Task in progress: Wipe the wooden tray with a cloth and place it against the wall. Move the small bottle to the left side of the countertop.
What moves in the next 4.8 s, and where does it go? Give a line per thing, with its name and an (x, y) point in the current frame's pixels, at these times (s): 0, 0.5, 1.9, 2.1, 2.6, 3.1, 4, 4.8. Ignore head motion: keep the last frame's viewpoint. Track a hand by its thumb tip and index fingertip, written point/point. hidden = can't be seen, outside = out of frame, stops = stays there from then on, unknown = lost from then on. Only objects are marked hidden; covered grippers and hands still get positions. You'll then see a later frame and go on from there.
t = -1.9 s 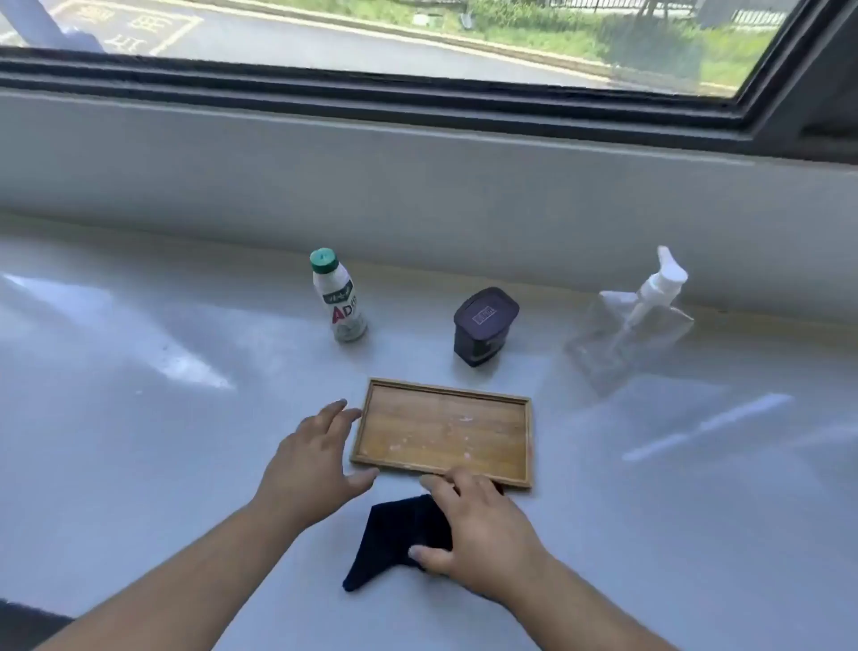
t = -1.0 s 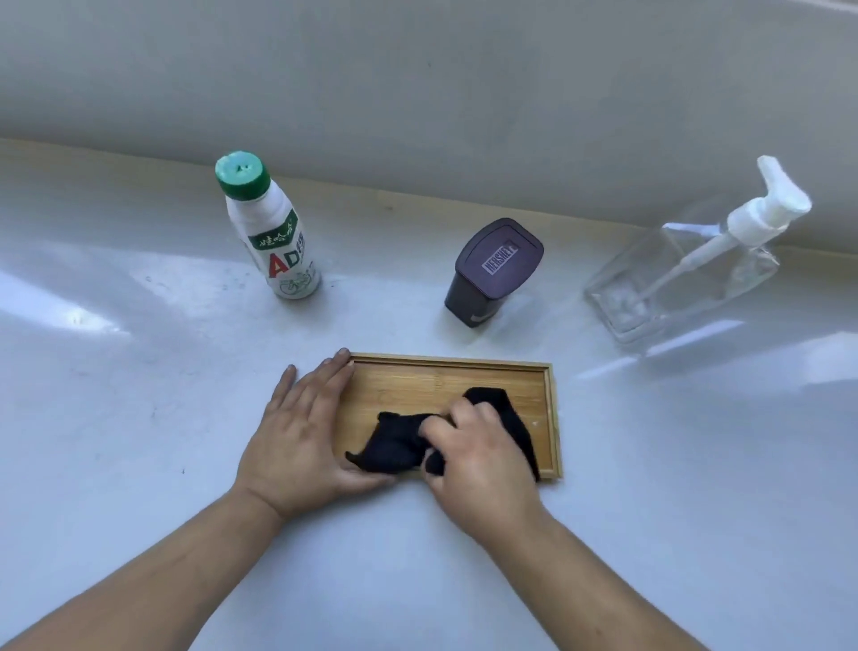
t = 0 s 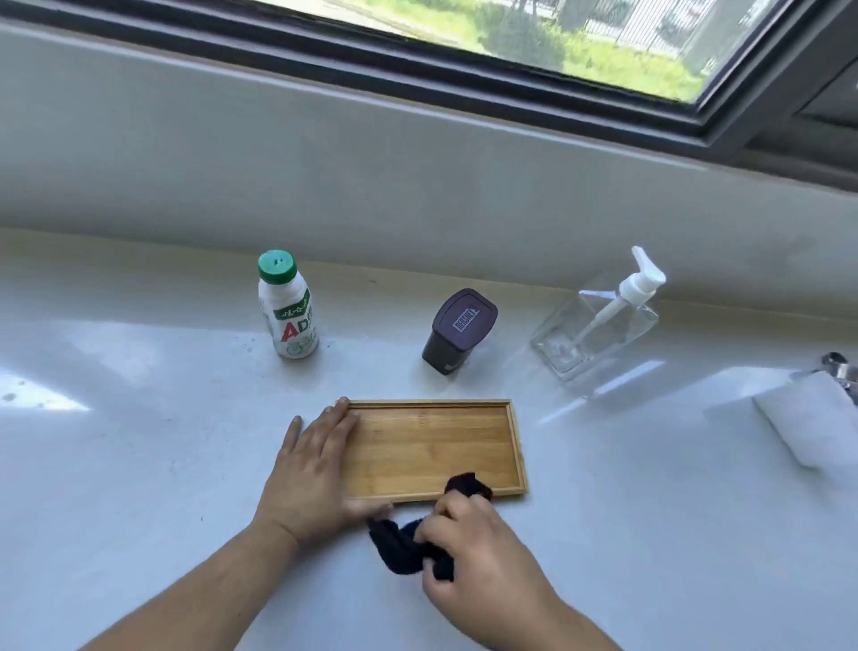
wooden tray: (429, 450) (427, 450) (656, 330) (682, 324) stops
small white bottle with green cap: (288, 309) (288, 309) (288, 309) (288, 309) (288, 309) (288, 309) outside hidden
left hand: (387, 503)/(351, 414) (373, 455)/(366, 433) (676, 311)/(654, 306) (731, 336)/(697, 320) (549, 434)/(524, 418) (268, 341)/(209, 309) outside unknown
right hand: (424, 566)/(408, 542) (522, 415)/(514, 420) (757, 296)/(741, 305) (766, 322)/(756, 313) (617, 432)/(615, 429) (331, 359)/(343, 325) outside unknown

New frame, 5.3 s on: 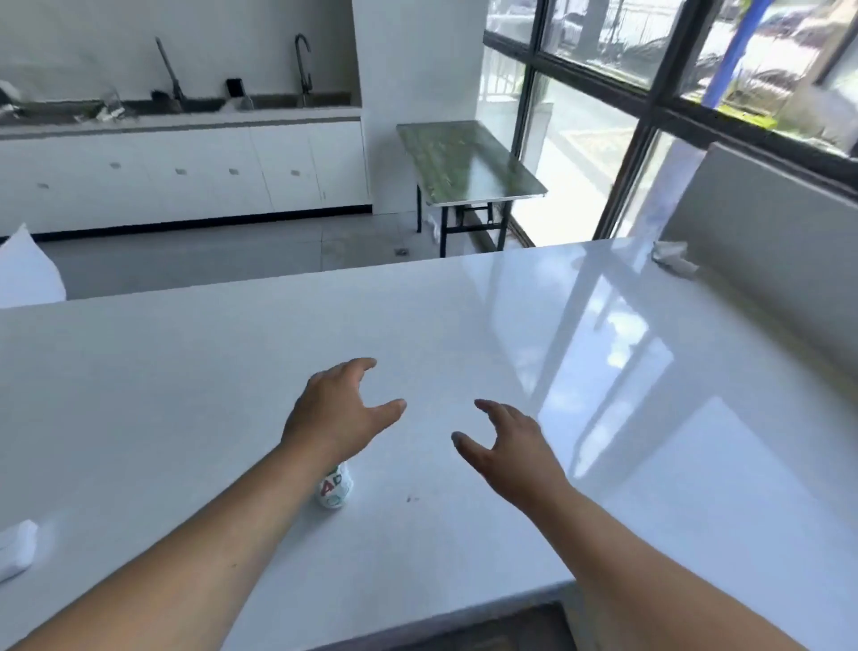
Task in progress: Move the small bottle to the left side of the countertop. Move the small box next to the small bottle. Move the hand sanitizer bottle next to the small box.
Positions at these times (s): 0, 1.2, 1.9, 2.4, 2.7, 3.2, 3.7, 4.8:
small dark purple box: hidden hidden outside (556, 459) (423, 448) (438, 465) stops

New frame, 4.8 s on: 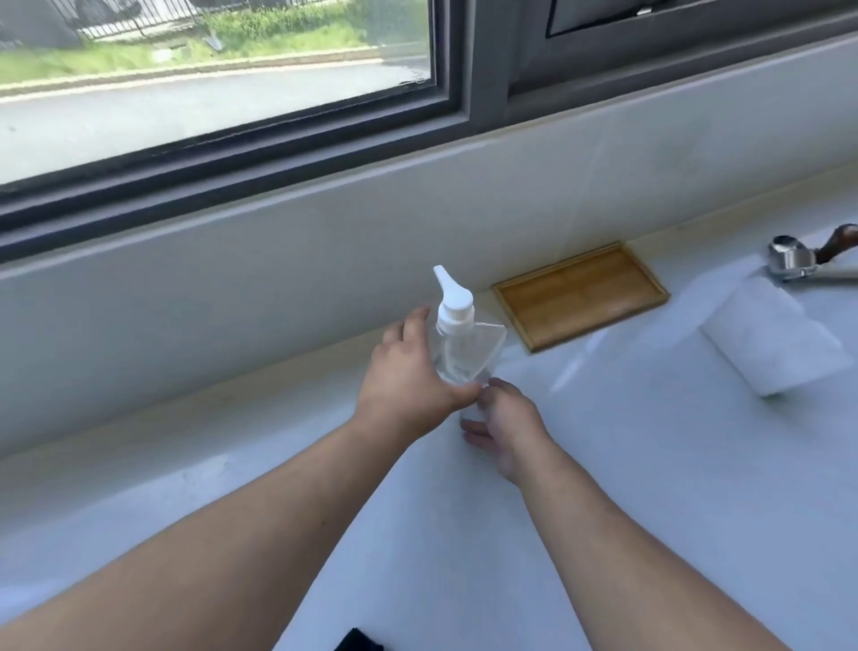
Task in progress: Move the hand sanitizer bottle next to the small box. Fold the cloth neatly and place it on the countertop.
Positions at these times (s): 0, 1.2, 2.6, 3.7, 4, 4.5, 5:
black cloth: (357, 642) hidden hidden outside (374, 638) (242, 555) (258, 450)

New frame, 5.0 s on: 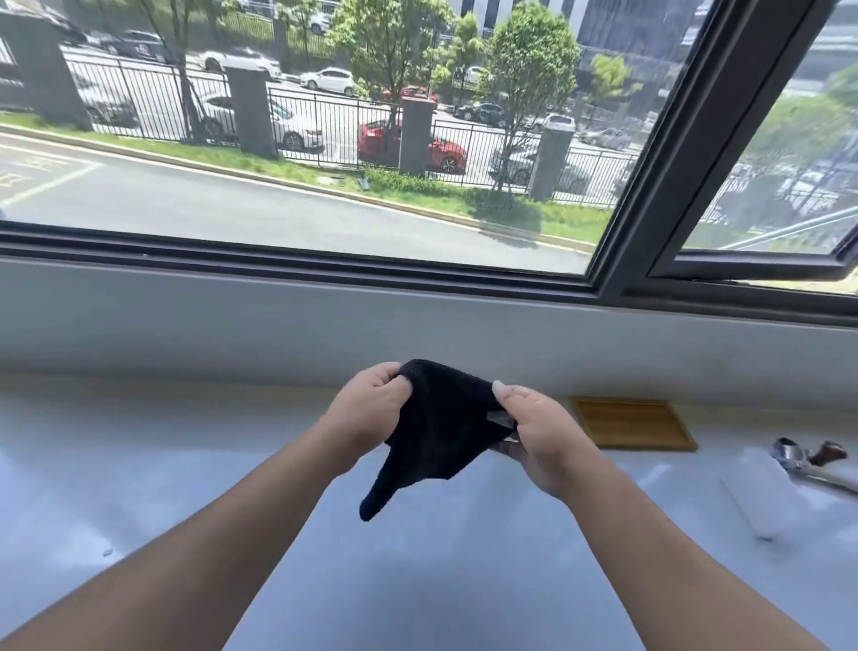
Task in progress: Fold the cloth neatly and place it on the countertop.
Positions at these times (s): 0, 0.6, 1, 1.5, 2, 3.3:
black cloth: (437, 423) (455, 404) (460, 397) (451, 428) (475, 427) (476, 465)
left hand: (405, 384)/(427, 395) (455, 309)/(459, 350) (416, 311)/(442, 349) (398, 395)/(404, 401) (394, 394)/(403, 395) (451, 437)/(433, 409)
right hand: (494, 386)/(471, 401) (473, 423)/(461, 435) (549, 342)/(502, 347) (502, 403)/(496, 375) (542, 407)/(544, 411) (479, 450)/(462, 431)

